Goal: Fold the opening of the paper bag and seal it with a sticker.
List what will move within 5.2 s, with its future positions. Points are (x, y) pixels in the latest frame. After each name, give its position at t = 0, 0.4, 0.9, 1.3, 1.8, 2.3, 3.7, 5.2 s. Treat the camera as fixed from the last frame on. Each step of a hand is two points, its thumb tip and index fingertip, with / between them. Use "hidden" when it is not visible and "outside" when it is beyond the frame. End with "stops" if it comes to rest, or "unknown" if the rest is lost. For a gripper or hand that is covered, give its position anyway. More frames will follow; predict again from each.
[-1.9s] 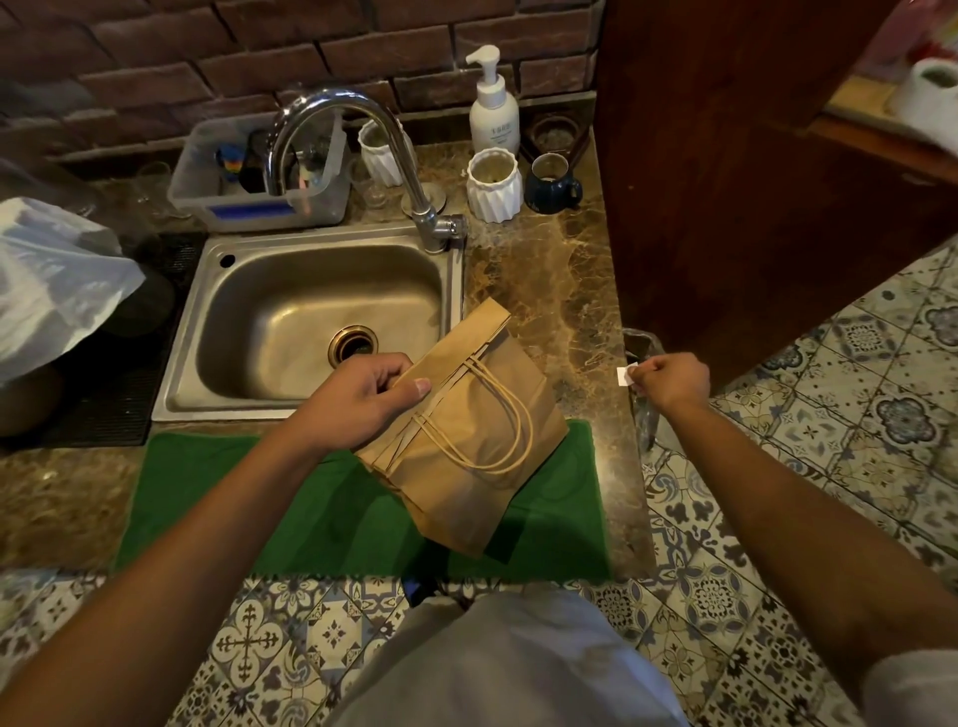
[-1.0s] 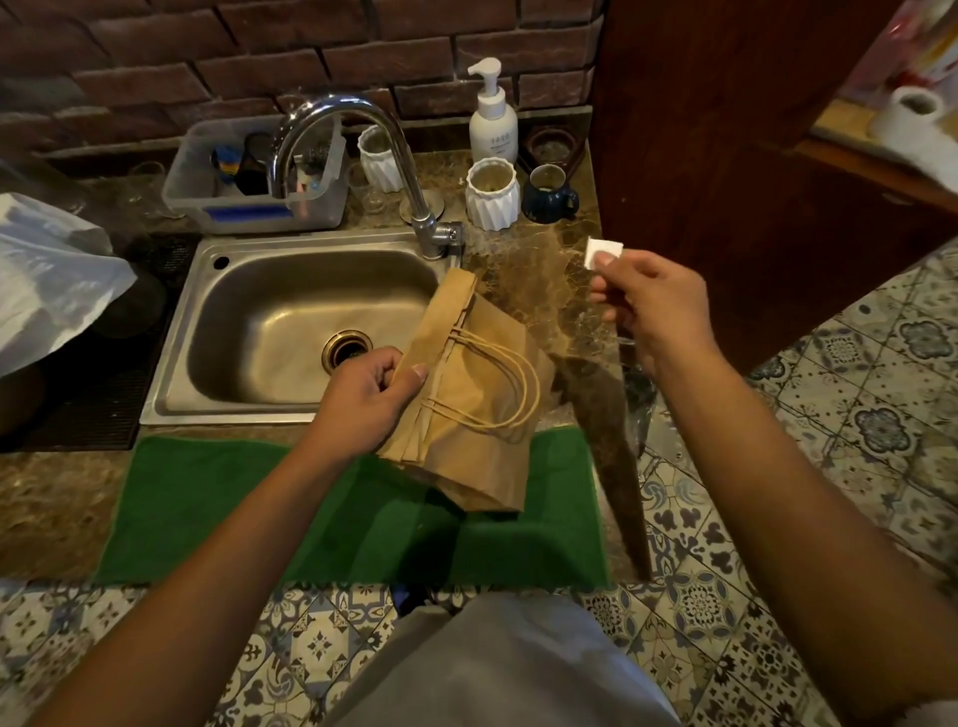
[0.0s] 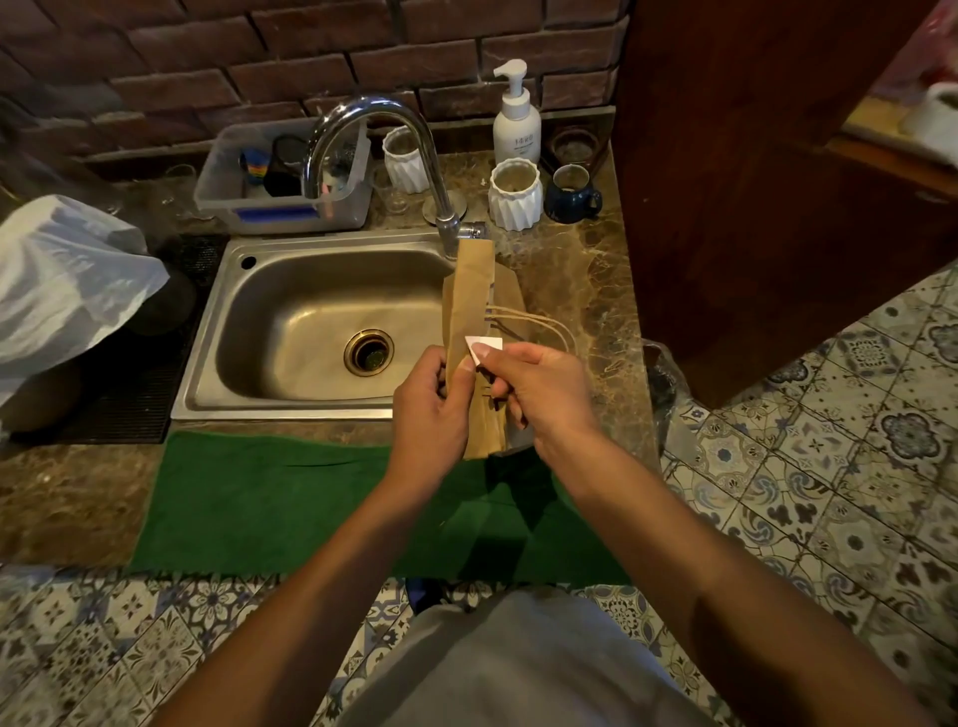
brown paper bag: (485, 354) (483, 351) (471, 346) (459, 352) (472, 364) (467, 428) (494, 426) (501, 431)
small white sticker: (484, 349) (480, 348) (460, 338) (458, 349) (469, 361) (460, 385) (486, 395) (498, 400)
left hand: (467, 356)/(473, 367) (466, 355)/(474, 358) (462, 324)/(475, 350) (440, 332)/(463, 361) (459, 346)/(480, 346) (471, 388)/(469, 396) (483, 409)/(469, 398) (492, 410)/(473, 406)
right hand: (481, 346)/(484, 354) (472, 341)/(481, 351) (459, 341)/(500, 357) (444, 350)/(487, 375) (475, 335)/(498, 382) (472, 383)/(456, 310) (488, 406)/(493, 389) (503, 418)/(512, 395)

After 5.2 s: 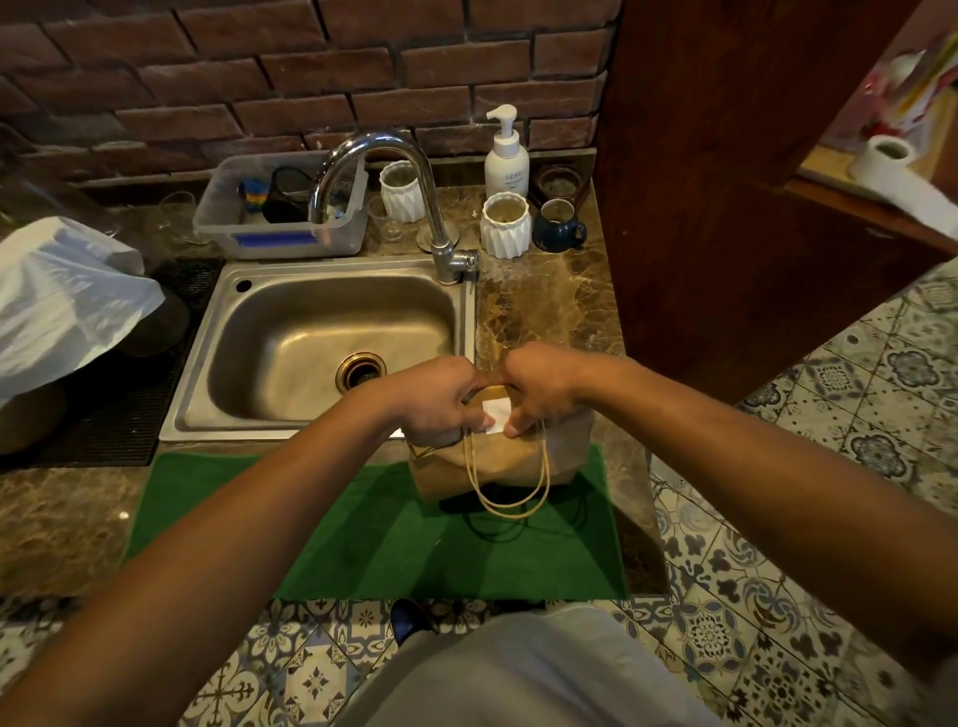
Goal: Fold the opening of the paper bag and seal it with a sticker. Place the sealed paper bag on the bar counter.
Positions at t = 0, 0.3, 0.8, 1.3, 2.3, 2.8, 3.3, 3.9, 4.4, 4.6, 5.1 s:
brown paper bag: (500, 444) (498, 445) (507, 447) (507, 445) (505, 426) (526, 427) (628, 533) outside hidden hidden hidden
small white sticker: (497, 414) (493, 414) (507, 414) (507, 415) (506, 385) (534, 380) (678, 488) outside hidden hidden hidden
left hand: (492, 423)/(473, 420) (492, 433)/(470, 413) (509, 426)/(483, 414) (506, 402)/(481, 411) (440, 380)/(431, 363) (457, 369)/(451, 367) (592, 407)/(584, 404) outside unknown
right hand: (502, 431)/(510, 409) (494, 429)/(508, 411) (501, 421)/(507, 411) (508, 406)/(524, 415) (572, 395)/(573, 385) (607, 391)/(612, 391) (768, 541)/(766, 504) outside unknown

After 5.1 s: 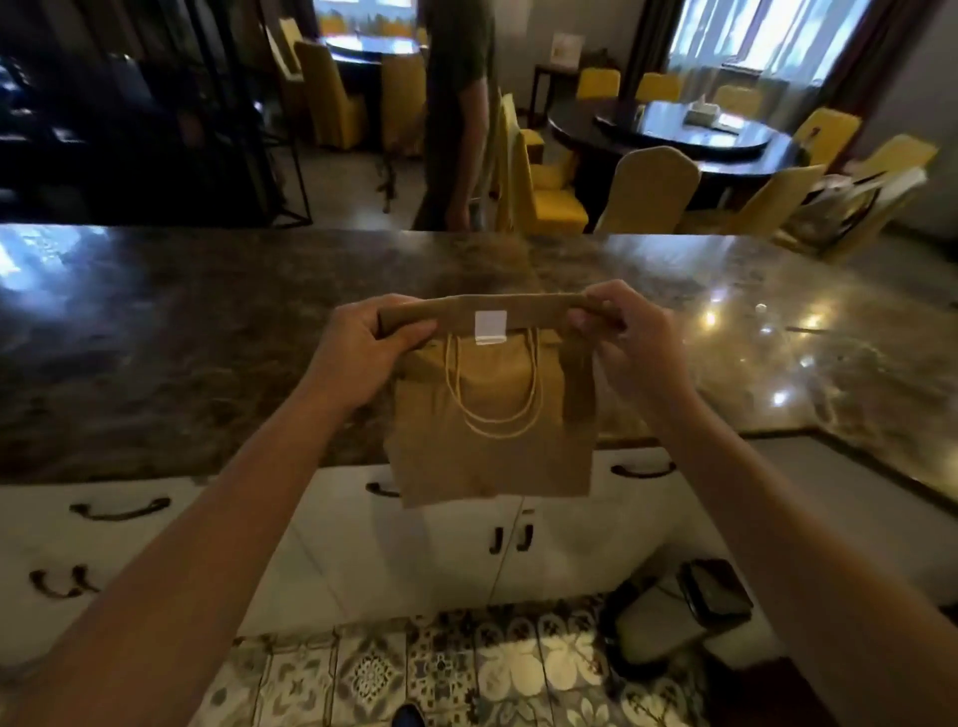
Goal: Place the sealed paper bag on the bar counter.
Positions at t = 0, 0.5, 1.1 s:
brown paper bag: (491, 400) (498, 256) (486, 249)
small white sticker: (491, 327) (502, 219) (484, 209)
left hand: (427, 322)/(438, 308) (442, 203)/(437, 198) (438, 212)/(431, 190)
right hand: (577, 314)/(575, 308) (567, 218)/(562, 207) (531, 203)/(536, 190)

